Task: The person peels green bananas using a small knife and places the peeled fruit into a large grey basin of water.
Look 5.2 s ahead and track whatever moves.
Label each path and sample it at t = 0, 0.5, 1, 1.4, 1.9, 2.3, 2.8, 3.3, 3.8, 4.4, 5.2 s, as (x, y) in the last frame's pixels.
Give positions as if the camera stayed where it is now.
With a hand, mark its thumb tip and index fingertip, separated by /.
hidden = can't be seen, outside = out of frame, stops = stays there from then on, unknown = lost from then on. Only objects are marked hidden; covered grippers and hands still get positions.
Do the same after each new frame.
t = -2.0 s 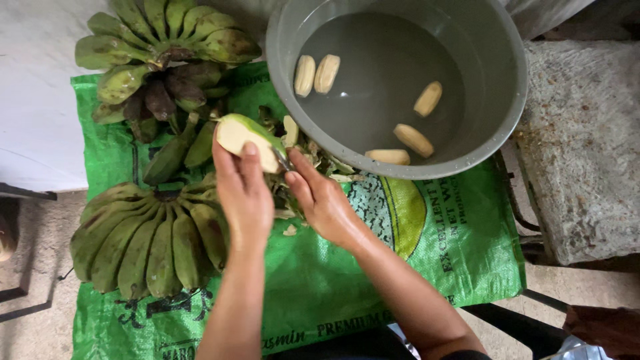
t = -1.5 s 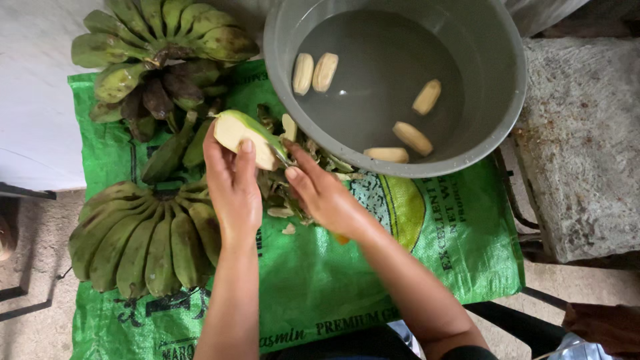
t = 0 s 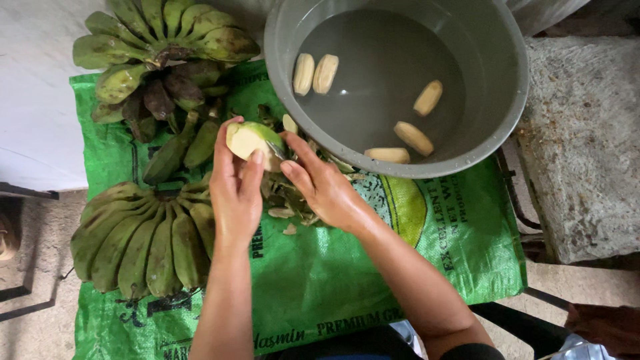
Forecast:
small knife with yellow handle: (281, 155) (289, 155) (298, 175) (295, 168) (286, 152) (292, 161) (327, 190) (278, 161) (296, 159) (289, 174) (299, 170)
pale peeled banana: (254, 142) (260, 147) (265, 163) (262, 150) (267, 149) (269, 157) (248, 158) (263, 152) (265, 155) (252, 147) (254, 148)
left hand: (258, 150)/(239, 119) (268, 156)/(242, 125) (265, 169)/(256, 135) (268, 158)/(249, 131) (272, 164)/(259, 128) (267, 168)/(258, 135) (247, 163)/(239, 130) (271, 164)/(261, 131) (260, 162)/(251, 129) (243, 150)/(242, 132) (245, 154)/(243, 129)
right hand: (286, 165)/(288, 135) (291, 162)/(290, 139) (298, 170)/(285, 158) (298, 166)/(294, 144) (289, 164)/(285, 127) (296, 161)/(287, 142) (302, 150)/(300, 159) (282, 175)/(286, 134) (307, 164)/(288, 147) (293, 189)/(296, 147) (300, 177)/(293, 155)

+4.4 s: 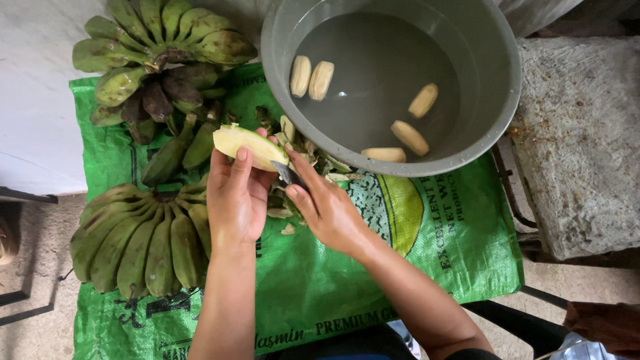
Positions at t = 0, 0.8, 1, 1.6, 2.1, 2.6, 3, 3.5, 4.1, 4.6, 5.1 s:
small knife with yellow handle: (287, 174) (296, 170) (300, 180) (291, 169) (298, 168) (291, 176) (290, 176) (293, 176) (299, 175) (304, 177) (329, 189)
pale peeled banana: (250, 148) (251, 148) (248, 150) (252, 148) (259, 154) (253, 155) (252, 155) (257, 161) (262, 161) (268, 166) (235, 157)
left hand: (241, 151)/(239, 133) (243, 154)/(240, 129) (240, 152)/(238, 132) (253, 153)/(230, 128) (267, 163)/(237, 135) (263, 162)/(236, 135) (263, 163)/(234, 137) (271, 172)/(244, 146) (261, 166)/(247, 141) (276, 173)/(260, 145) (212, 157)/(219, 137)
right hand: (290, 189)/(294, 148) (298, 177)/(290, 155) (301, 181)/(286, 160) (291, 184)/(289, 144) (300, 181)/(296, 156) (295, 191)/(288, 154) (293, 190)/(286, 155) (296, 189)/(287, 153) (294, 184)/(293, 153) (306, 185)/(297, 169) (318, 170)/(305, 175)

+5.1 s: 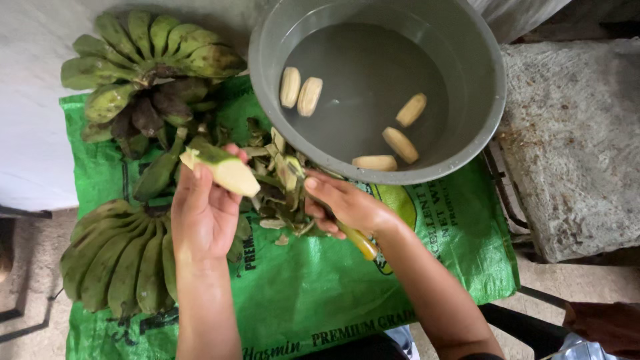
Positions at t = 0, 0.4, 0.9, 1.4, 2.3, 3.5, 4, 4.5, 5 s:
small knife with yellow handle: (318, 198) (298, 185) (287, 204) (287, 195) (278, 199) (304, 191) (280, 194) (273, 203) (273, 197)
pale peeled banana: (223, 170) (249, 173) (254, 180) (255, 190) (259, 187) (265, 189) (253, 183) (260, 189) (262, 193)
left hand: (199, 171)/(207, 151) (225, 167)/(242, 153) (239, 179)/(242, 156) (265, 188)/(247, 162) (256, 188)/(244, 163) (258, 188)/(258, 162) (232, 176)/(247, 157) (246, 183)/(254, 161) (250, 188)/(258, 164)
right hand: (306, 180)/(294, 185) (293, 194)/(304, 166) (283, 212)/(285, 177) (287, 204)/(283, 185) (282, 214)/(277, 170) (305, 187)/(290, 169) (287, 212)/(301, 161) (277, 222)/(277, 164) (277, 216)/(281, 158)

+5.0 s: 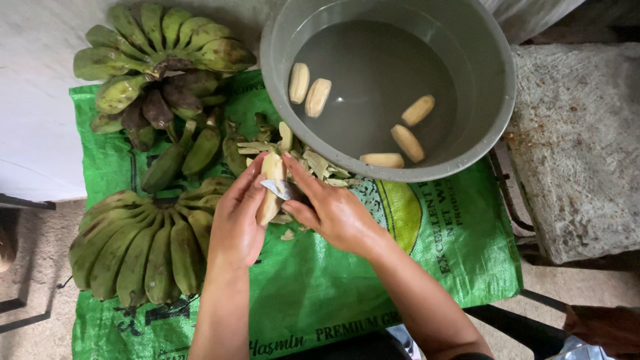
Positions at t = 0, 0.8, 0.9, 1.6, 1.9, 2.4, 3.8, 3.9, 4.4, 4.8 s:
small knife with yellow handle: (282, 190) (289, 185) (290, 178) (303, 179) (294, 183) (290, 189) (287, 195) (292, 190) (312, 176) (294, 192)
left hand: (259, 181)/(266, 157) (265, 187)/(265, 159) (269, 190)/(268, 161) (260, 192)/(266, 164) (252, 183)/(264, 163) (266, 193)/(269, 169) (256, 185)/(277, 168) (261, 192)/(279, 170) (279, 203)/(263, 162) (278, 202)/(263, 161)
right hand: (285, 209)/(291, 151) (291, 203)/(292, 162) (290, 194)/(293, 158) (306, 189)/(293, 167) (298, 196)/(294, 162) (293, 204)/(284, 167) (290, 216)/(295, 163) (291, 210)/(294, 162) (315, 184)/(306, 169) (297, 209)/(292, 165)

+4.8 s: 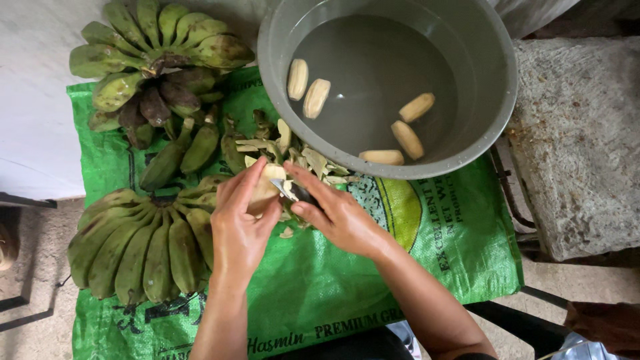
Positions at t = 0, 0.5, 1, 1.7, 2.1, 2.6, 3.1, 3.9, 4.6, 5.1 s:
small knife with yellow handle: (292, 191) (298, 181) (312, 186) (301, 176) (311, 173) (338, 197) (287, 143) (261, 138) (245, 146) (240, 143)
pale peeled banana: (266, 187) (263, 166) (378, 81) (361, 116) stops
green banana with long stem: (232, 151) (232, 151) (232, 151) (234, 149) (235, 148) (222, 122) (229, 130) (253, 132) (240, 138) (233, 136)
left hand: (276, 201)/(260, 160) (276, 179)/(240, 136) (378, 102)/(361, 62) (221, 132)/(221, 131) (260, 150)/(236, 143) (236, 132)/(198, 115) (234, 143)/(215, 117) (272, 149)/(235, 109) (260, 156)/(235, 116) (257, 154)/(228, 110)
right hand: (294, 208)/(290, 164) (298, 195)/(301, 169) (304, 200)/(307, 175) (311, 196)/(311, 166) (316, 195)/(323, 168) (349, 218)/(347, 196) (292, 165)/(291, 155) (274, 156)/(279, 124) (266, 165)/(267, 117) (264, 163)/(264, 107)

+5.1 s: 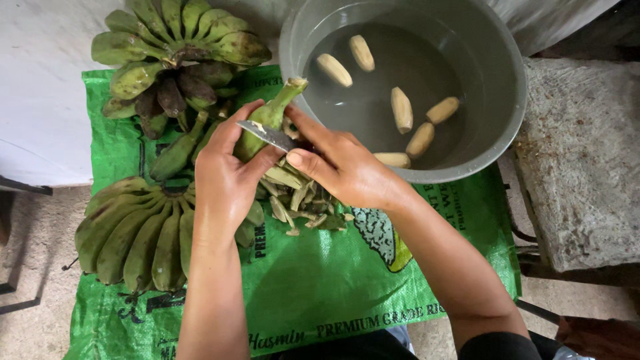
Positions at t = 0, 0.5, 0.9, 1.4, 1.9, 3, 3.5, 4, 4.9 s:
small knife with yellow handle: (268, 136) (255, 137) (259, 138) (258, 144) (253, 145) (259, 165) (261, 146) (258, 151) (265, 138)
green banana with long stem: (261, 129) (253, 128) (254, 131) (256, 139) (251, 145) (250, 164) (250, 155) (248, 153) (255, 160)
left hand: (282, 148)/(258, 104) (269, 156)/(243, 106) (271, 157)/(236, 108) (273, 163)/(241, 115) (277, 170)/(250, 119) (264, 198)/(256, 146) (264, 172)/(238, 132) (243, 164)/(235, 138) (245, 141)/(248, 143)
right hand: (292, 156)/(292, 105) (279, 158)/(282, 108) (279, 156)/(280, 109) (283, 161)/(282, 113) (278, 162)/(275, 115) (281, 178)/(267, 137) (285, 161)/(275, 137) (281, 167)/(278, 154) (283, 147)/(270, 149)

